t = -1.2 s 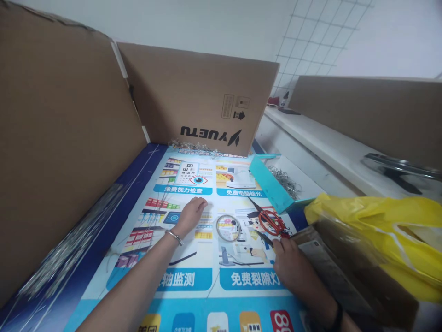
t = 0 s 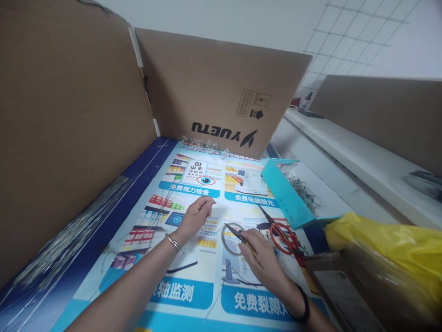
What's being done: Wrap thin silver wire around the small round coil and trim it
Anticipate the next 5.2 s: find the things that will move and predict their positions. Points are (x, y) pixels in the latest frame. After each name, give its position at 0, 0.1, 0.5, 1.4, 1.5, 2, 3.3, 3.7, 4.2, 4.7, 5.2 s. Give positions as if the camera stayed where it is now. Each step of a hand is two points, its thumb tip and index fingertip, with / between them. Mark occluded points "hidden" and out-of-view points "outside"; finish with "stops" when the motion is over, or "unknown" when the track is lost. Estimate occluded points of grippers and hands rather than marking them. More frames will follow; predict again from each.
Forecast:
yellow-handled pliers: (244, 241) (244, 241) (244, 242) (249, 236) (251, 234) (248, 238) (273, 225) (265, 232) (264, 235) stops
small piece of thin silver wire: (213, 202) (213, 202) (213, 202) (224, 214) (226, 216) (230, 224) (242, 234) (245, 241) stops
left hand: (212, 203)/(215, 205) (212, 203)/(215, 205) (212, 203)/(215, 206) (216, 207)/(218, 200) (223, 216)/(227, 212) (222, 224)/(232, 225) (231, 237)/(241, 235) (235, 244)/(240, 245) (238, 247)/(237, 250) stops
right hand: (242, 243)/(237, 239) (242, 243)/(237, 239) (241, 244)/(237, 239) (247, 238)/(244, 232) (248, 238)/(246, 231) (248, 243)/(244, 247) (264, 226)/(262, 236) (252, 237)/(253, 239) (248, 240)/(250, 243) (251, 240)/(251, 243) (248, 239)/(249, 240)

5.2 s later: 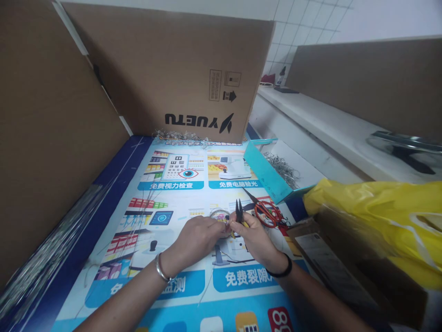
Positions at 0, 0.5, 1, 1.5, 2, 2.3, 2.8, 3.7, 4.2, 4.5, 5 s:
yellow-handled pliers: (240, 218) (240, 216) (233, 224) (234, 219) (237, 219) (237, 219) (234, 223) (232, 219) stops
small piece of thin silver wire: (228, 227) (227, 224) (224, 219) (219, 218) (219, 217) (221, 218) (225, 226) (214, 215) stops
left hand: (222, 231)/(223, 234) (223, 230)/(223, 232) (220, 222)/(224, 216) (212, 217)/(215, 218) (211, 216)/(213, 221) (215, 219)/(217, 220) (219, 227)/(223, 227) (210, 216)/(212, 220) stops
right hand: (231, 223)/(232, 224) (230, 222)/(232, 222) (228, 233)/(229, 236) (228, 225)/(227, 225) (226, 228)/(230, 224) (227, 227)/(230, 226) (226, 230)/(231, 229) (231, 222)/(231, 210) stops

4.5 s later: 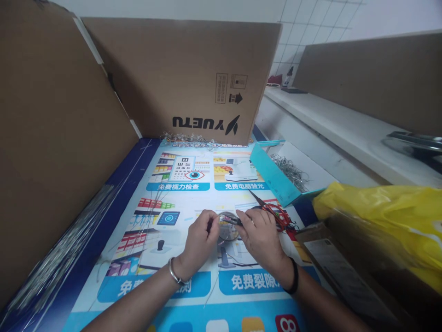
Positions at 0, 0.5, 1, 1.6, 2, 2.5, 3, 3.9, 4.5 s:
right hand: (237, 224)/(237, 213) (237, 225)/(236, 214) (237, 224)/(236, 213) (236, 225)/(236, 215) (237, 224)/(236, 213) (237, 226)/(236, 214) (237, 226)/(235, 216) (236, 229)/(231, 221) (238, 225)/(238, 216)

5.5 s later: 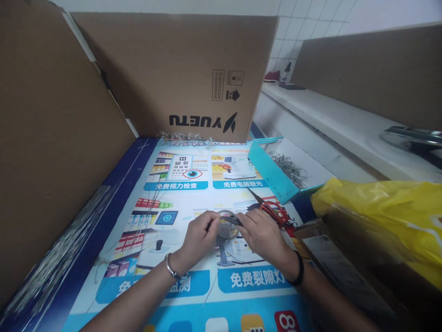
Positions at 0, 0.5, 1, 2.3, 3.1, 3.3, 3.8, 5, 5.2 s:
small piece of thin silver wire: (220, 217) (220, 215) (218, 215) (220, 215) (224, 224) (223, 228) (224, 230) (224, 228) (222, 223)
left hand: (217, 220)/(221, 224) (217, 216)/(219, 223) (214, 217)/(219, 218) (219, 216)/(222, 217) (223, 224)/(221, 228) (222, 227)/(221, 232) (224, 232)/(222, 240) (223, 227)/(222, 234) (220, 220)/(220, 227)
right hand: (237, 225)/(236, 218) (237, 223)/(236, 216) (235, 224)/(235, 218) (238, 224)/(238, 216) (243, 227)/(240, 218) (243, 229)/(239, 222) (243, 232)/(240, 225) (241, 231)/(241, 228) (240, 228)/(240, 225)

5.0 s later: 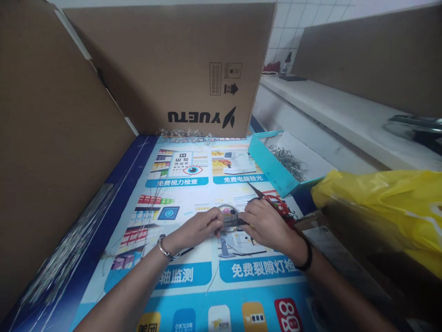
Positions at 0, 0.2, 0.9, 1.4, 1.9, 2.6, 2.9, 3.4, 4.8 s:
yellow-handled pliers: (240, 221) (239, 218) (235, 211) (234, 213) (233, 213) (234, 213) (232, 212) (231, 211) (235, 222)
small piece of thin silver wire: (224, 221) (222, 216) (217, 208) (216, 208) (216, 209) (218, 210) (218, 208) (219, 212) (211, 217)
left hand: (223, 220)/(222, 228) (220, 213)/(220, 221) (213, 211)/(217, 209) (215, 214)/(220, 213) (213, 213)/(216, 218) (213, 215)/(216, 218) (214, 216)/(216, 217) (218, 215)/(218, 217) (210, 202)/(207, 207)
right hand: (241, 224)/(241, 221) (240, 222)/(241, 219) (235, 215)/(236, 212) (233, 217)/(236, 214) (234, 217)/(235, 213) (234, 217)/(237, 214) (232, 216)/(236, 214) (231, 215)/(234, 210) (233, 224)/(229, 219)

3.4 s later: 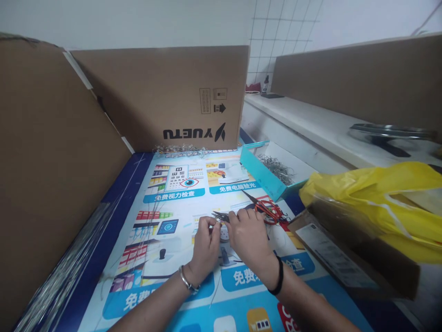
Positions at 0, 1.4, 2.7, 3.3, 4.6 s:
yellow-handled pliers: (228, 218) (233, 228) (232, 229) (232, 231) (235, 239)
small piece of thin silver wire: (217, 219) (209, 226) (210, 226) (211, 226) (216, 233)
left hand: (216, 222)/(216, 225) (208, 210)/(205, 216) (212, 214)/(209, 220) (211, 214)/(208, 220) (218, 227)/(216, 230)
right hand: (229, 222)/(231, 217) (231, 231)/(227, 227) (228, 233)/(225, 230) (227, 234)/(227, 237) (232, 243)/(234, 245)

